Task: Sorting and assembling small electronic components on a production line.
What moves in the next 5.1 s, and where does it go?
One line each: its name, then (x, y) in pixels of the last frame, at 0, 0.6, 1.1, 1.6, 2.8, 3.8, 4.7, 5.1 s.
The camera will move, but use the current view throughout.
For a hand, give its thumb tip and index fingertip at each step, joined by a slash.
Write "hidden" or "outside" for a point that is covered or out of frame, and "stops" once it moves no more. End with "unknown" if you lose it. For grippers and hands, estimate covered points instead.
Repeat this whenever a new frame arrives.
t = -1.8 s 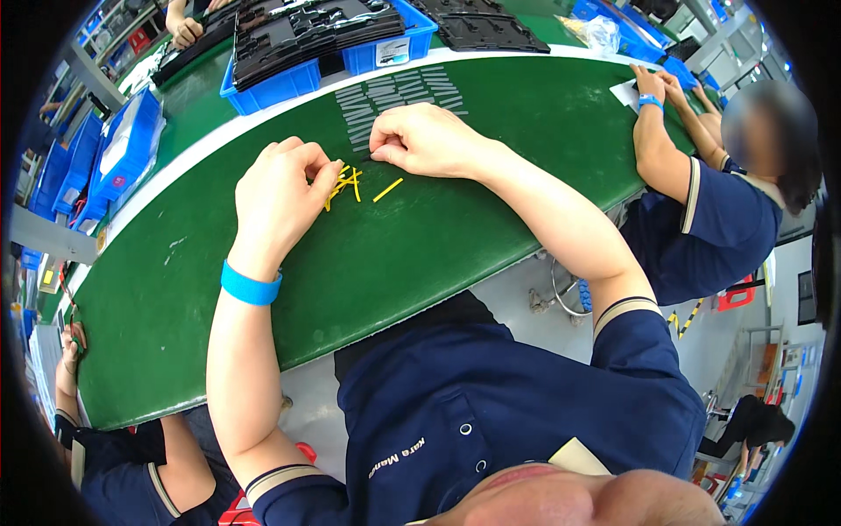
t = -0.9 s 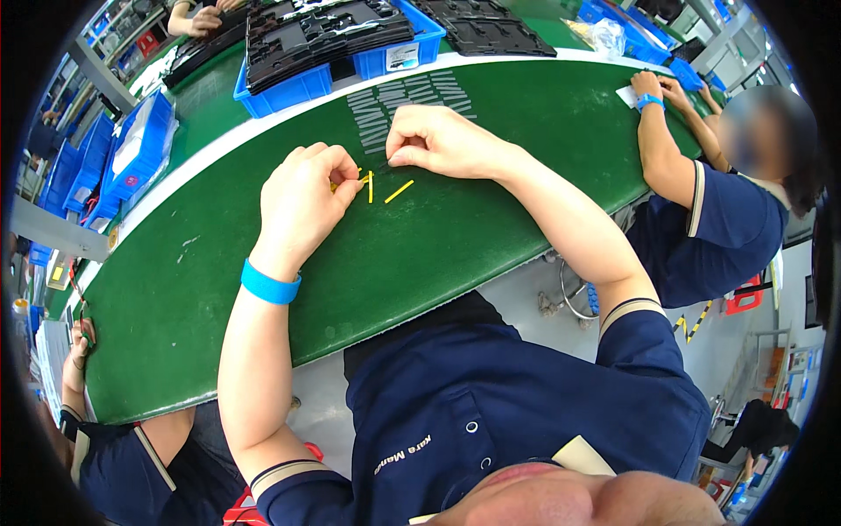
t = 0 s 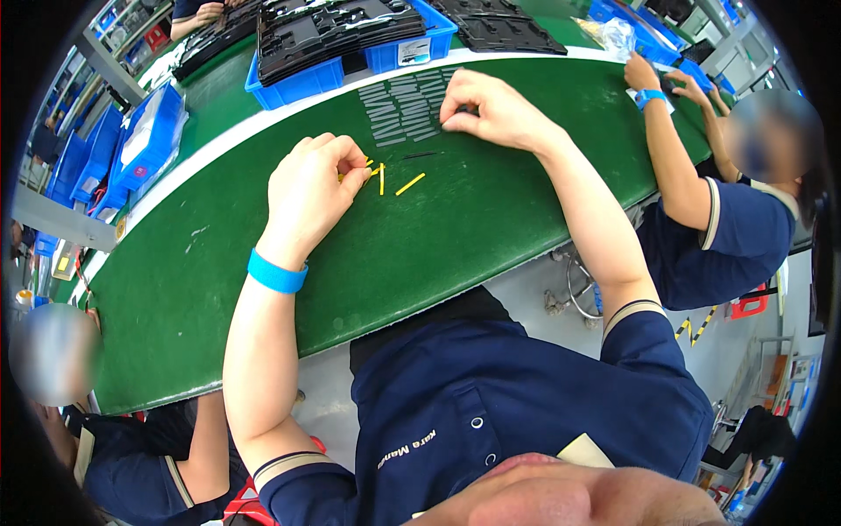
bunch of yellow strips: (371, 174) (371, 174) (371, 174) hidden hidden (348, 186) (343, 181) (212, 85)
single yellow strip: (410, 184) (403, 128) hidden hidden hidden hidden hidden hidden
left hand: (359, 172)/(350, 170) (364, 167)/(360, 167) (367, 166)/(363, 165) (392, 166)/(389, 165) (418, 188)/(381, 149) (363, 196)/(348, 164) (329, 180)/(336, 171) (213, 95)/(214, 87)
right hand: (447, 126)/(448, 120) (423, 138)/(411, 130) (416, 136)/(402, 131) (416, 159)/(416, 152) (428, 123)/(431, 117) (433, 125)/(437, 119) (433, 124)/(436, 119) (428, 134)/(434, 128)

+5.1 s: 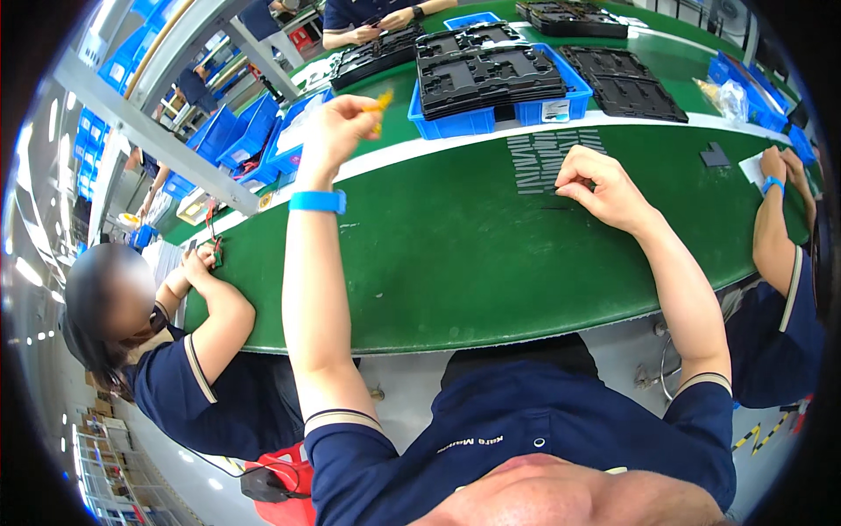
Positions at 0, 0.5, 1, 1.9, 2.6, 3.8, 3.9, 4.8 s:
bunch of yellow strips: (380, 108) (414, 83) (413, 87) hidden hidden hidden hidden hidden
left hand: (378, 115)/(379, 108) (411, 90)/(411, 87) (412, 97)/(413, 95) (409, 101)/(408, 101) (390, 110)/(403, 103) (420, 109)/(425, 105) (421, 113)/(424, 110) (492, 83)/(492, 97)

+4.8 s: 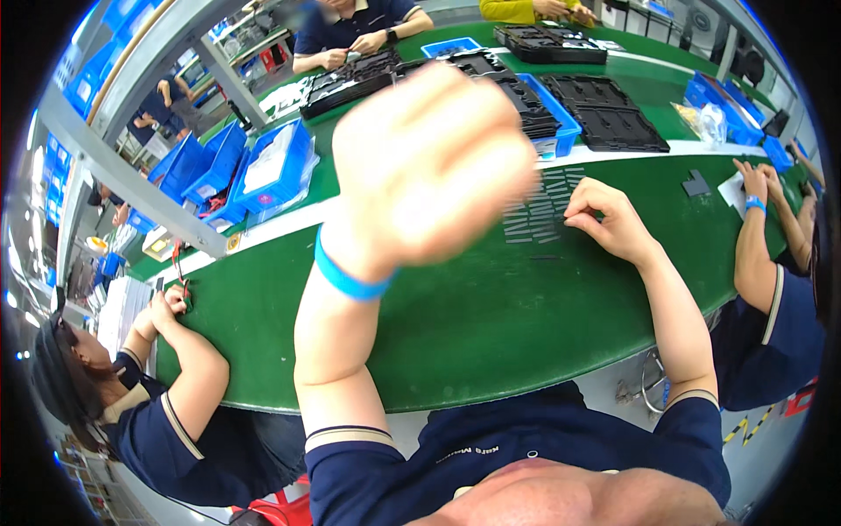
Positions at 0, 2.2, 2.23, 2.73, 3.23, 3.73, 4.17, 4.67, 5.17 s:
left hand: (499, 143)/(501, 162) (563, 368)/(564, 366) (564, 369)/(564, 366) (541, 369)/(545, 376) (530, 375)/(533, 374) (544, 354)/(551, 367) (525, 369)/(531, 381) (529, 374)/(535, 382) (532, 378)/(539, 384)

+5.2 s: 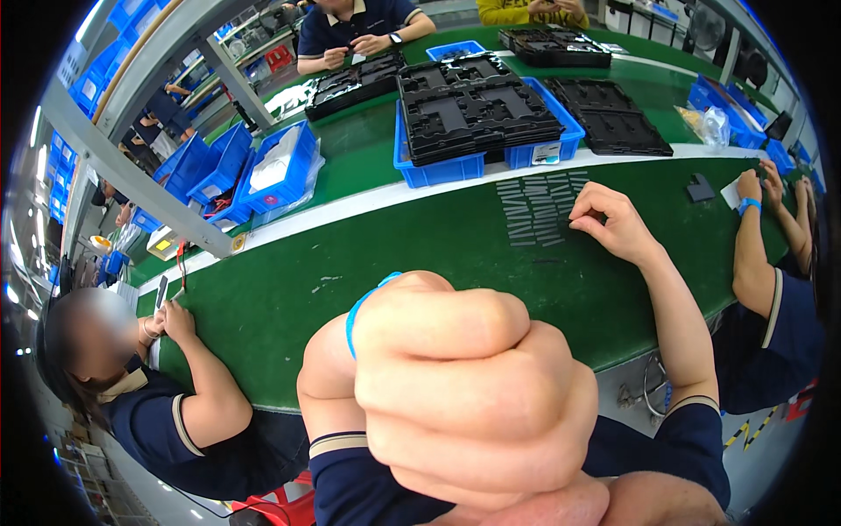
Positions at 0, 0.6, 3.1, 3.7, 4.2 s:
left hand: (542, 378)/(550, 383) (556, 408)/(568, 385) (543, 395)/(552, 391) (551, 396)/(552, 393) (576, 421)/(568, 405)

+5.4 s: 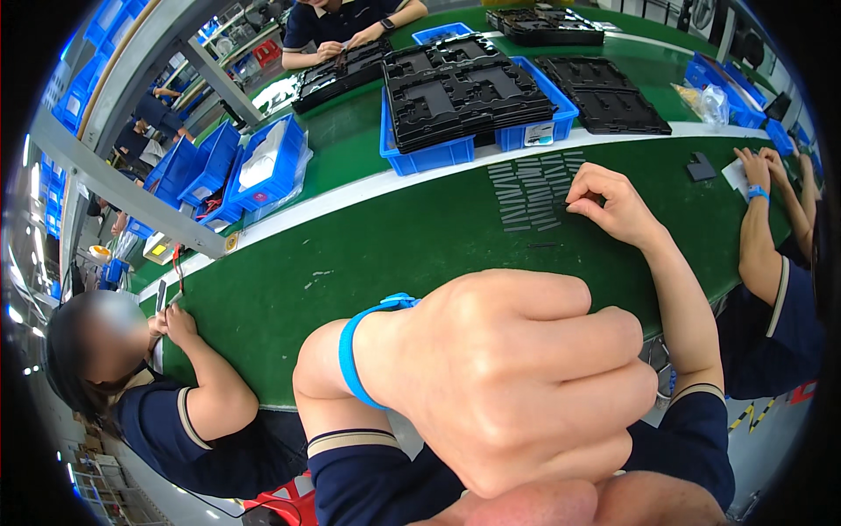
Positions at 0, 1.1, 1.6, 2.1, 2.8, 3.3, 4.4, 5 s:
left hand: (567, 420)/(550, 401) (571, 415)/(559, 405) (557, 422)/(545, 420) (518, 406)/(524, 413) (521, 396)/(555, 342) (508, 386)/(497, 377) (524, 364)/(536, 310) (488, 355)/(463, 320)
right hand: (571, 206)/(577, 202) (572, 206)/(576, 201) (568, 205)/(574, 201) (570, 209)/(575, 204) (574, 204)/(578, 199) (573, 205)/(577, 202) (590, 169)/(581, 156) (607, 142)/(601, 139)

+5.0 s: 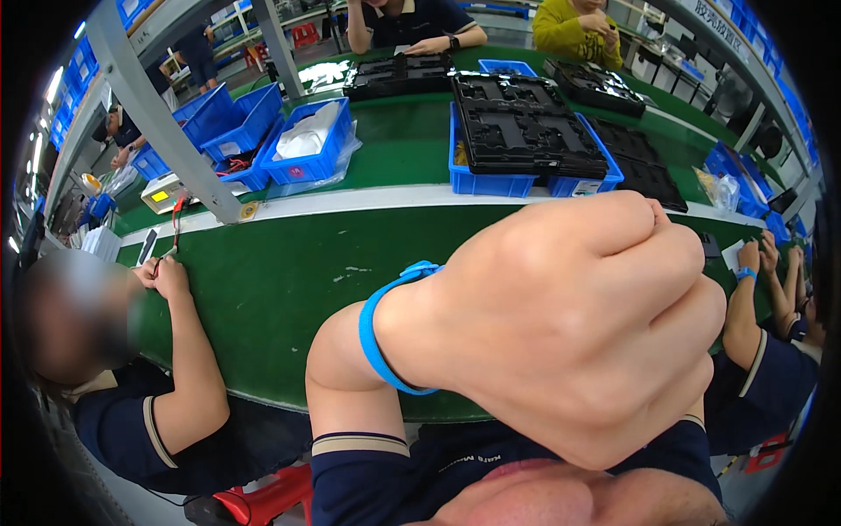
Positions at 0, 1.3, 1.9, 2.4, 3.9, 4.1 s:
left hand: (613, 363)/(621, 330) (582, 374)/(617, 344) (591, 380)/(618, 349) (595, 364)/(622, 327) (639, 279)/(617, 260) (639, 307)/(628, 288)
right hand: (635, 209)/(631, 205) (627, 212)/(623, 211) (624, 215)/(620, 213) (629, 208)/(625, 209) (572, 204)/(570, 196) (613, 220)/(611, 213)

